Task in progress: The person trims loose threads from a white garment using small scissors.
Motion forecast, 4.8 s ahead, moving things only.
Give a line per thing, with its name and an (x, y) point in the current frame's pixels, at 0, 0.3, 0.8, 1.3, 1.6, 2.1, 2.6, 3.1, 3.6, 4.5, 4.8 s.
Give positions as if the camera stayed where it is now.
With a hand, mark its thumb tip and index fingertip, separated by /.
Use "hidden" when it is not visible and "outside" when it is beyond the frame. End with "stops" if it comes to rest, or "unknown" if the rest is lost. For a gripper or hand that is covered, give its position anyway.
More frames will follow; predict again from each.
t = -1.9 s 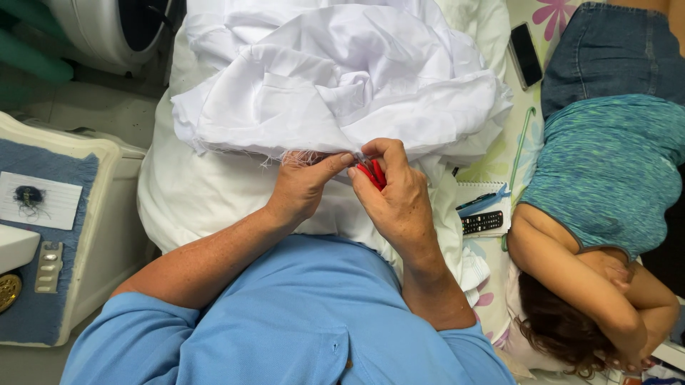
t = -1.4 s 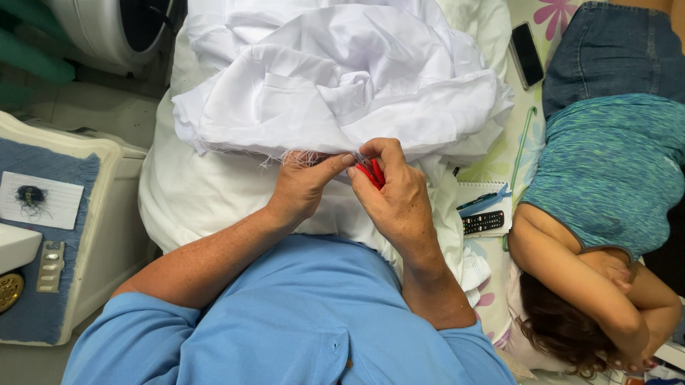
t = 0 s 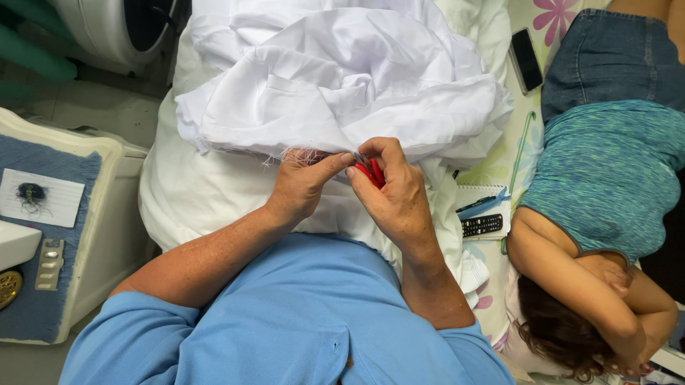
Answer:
small red-handled scissors: (371, 171) (371, 171) (369, 171) (390, 182) (394, 162) (394, 168) (384, 173) (374, 169) (374, 168) (373, 167) (366, 171)
left hand: (351, 157)/(352, 150) (351, 159)/(351, 149) (352, 158)/(352, 155) (348, 156)/(347, 148) (330, 143)/(331, 134) (346, 147)/(346, 143) (347, 150)/(345, 140) (351, 151)/(348, 135) (351, 153)/(348, 135) stops
right hand: (352, 173)/(362, 153) (353, 172)/(362, 152) (350, 172)/(359, 150) (375, 171)/(383, 133) (376, 154)/(375, 148) (380, 156)/(378, 151) (359, 172)/(377, 150) (361, 169)/(361, 150) (361, 168)/(361, 149) stops

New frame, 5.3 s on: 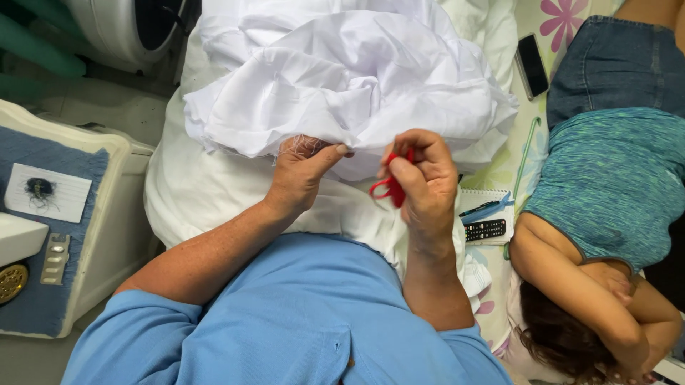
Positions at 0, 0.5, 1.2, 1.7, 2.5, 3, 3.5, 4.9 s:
small red-handled scissors: (395, 178) (393, 163) (412, 176) (387, 175) (381, 173) (378, 174) (377, 180) (417, 171)
left hand: (346, 148)/(346, 136) (333, 141)/(333, 135) (360, 151)/(359, 147) (362, 157)/(361, 146) (359, 162)/(359, 144) (356, 161)/(357, 151) (356, 165)/(356, 153) (352, 158)/(359, 156)
right hand: (395, 159)/(402, 137) (373, 152)/(378, 149) (393, 165)/(404, 151) (368, 175)/(380, 150) (365, 175)/(374, 152) (360, 171)/(369, 153) (361, 173)/(368, 154) (407, 159)/(405, 157)

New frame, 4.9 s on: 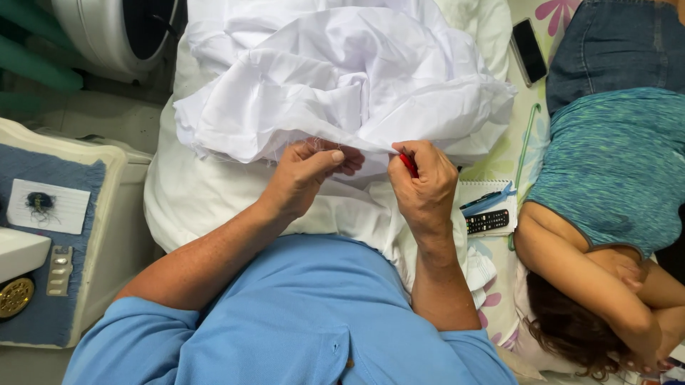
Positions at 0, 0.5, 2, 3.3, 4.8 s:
small red-handled scissors: (408, 165) (419, 173) (372, 171) (377, 169) (520, 163)
left hand: (341, 154)/(349, 151) (359, 151)/(358, 150) (352, 158)/(353, 149) (337, 130)/(330, 168) (294, 118)/(325, 126)
right hand: (397, 152)/(395, 151) (396, 167)/(415, 148) (354, 172)/(360, 154) (348, 156)/(362, 139) (505, 151)/(507, 154)

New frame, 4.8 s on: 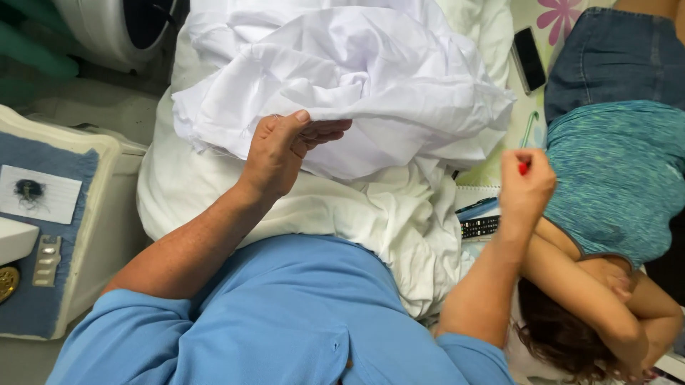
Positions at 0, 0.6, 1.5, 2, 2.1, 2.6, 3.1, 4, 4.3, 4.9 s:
small red-handled scissors: (522, 168) (418, 155) (419, 161) (362, 165) (358, 164) (357, 163) (358, 163) (356, 163) (355, 162) (360, 166)
left hand: (303, 112)/(333, 122) (269, 115)/(272, 157) (335, 148)/(336, 144) (340, 152)/(340, 142) (337, 152)/(338, 142) (339, 152)/(339, 138) (339, 153)/(339, 136) (339, 153)/(339, 138) (339, 153)/(339, 142) (336, 153)/(334, 137)
right hand: (508, 156)/(509, 158) (406, 133)/(398, 123) (405, 151)/(408, 133) (345, 168)/(355, 138) (344, 168)/(349, 143) (345, 167)/(350, 144) (347, 167)/(351, 146) (342, 168)/(346, 147) (340, 169)/(344, 144) (346, 169)/(350, 144)

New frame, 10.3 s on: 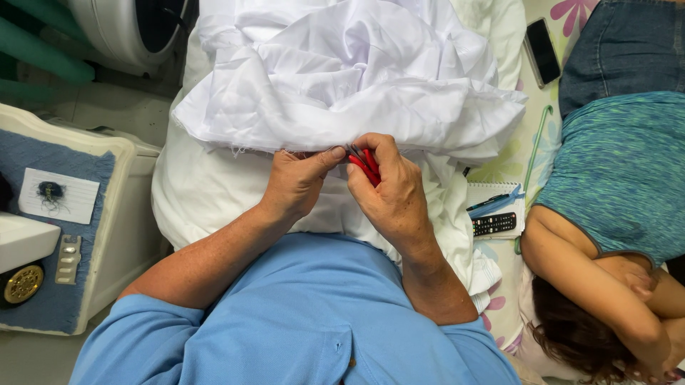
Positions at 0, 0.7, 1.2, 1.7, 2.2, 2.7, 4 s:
small red-handled scissors: (363, 165) (363, 165) (362, 164) (361, 162) (378, 160) (367, 163) (362, 163)
right hand: (352, 167)/(356, 147) (351, 168)/(354, 146) (353, 166)/(355, 148) (350, 165)/(356, 142) (365, 164)/(371, 135) (354, 164)/(356, 142) (350, 165)/(353, 144)

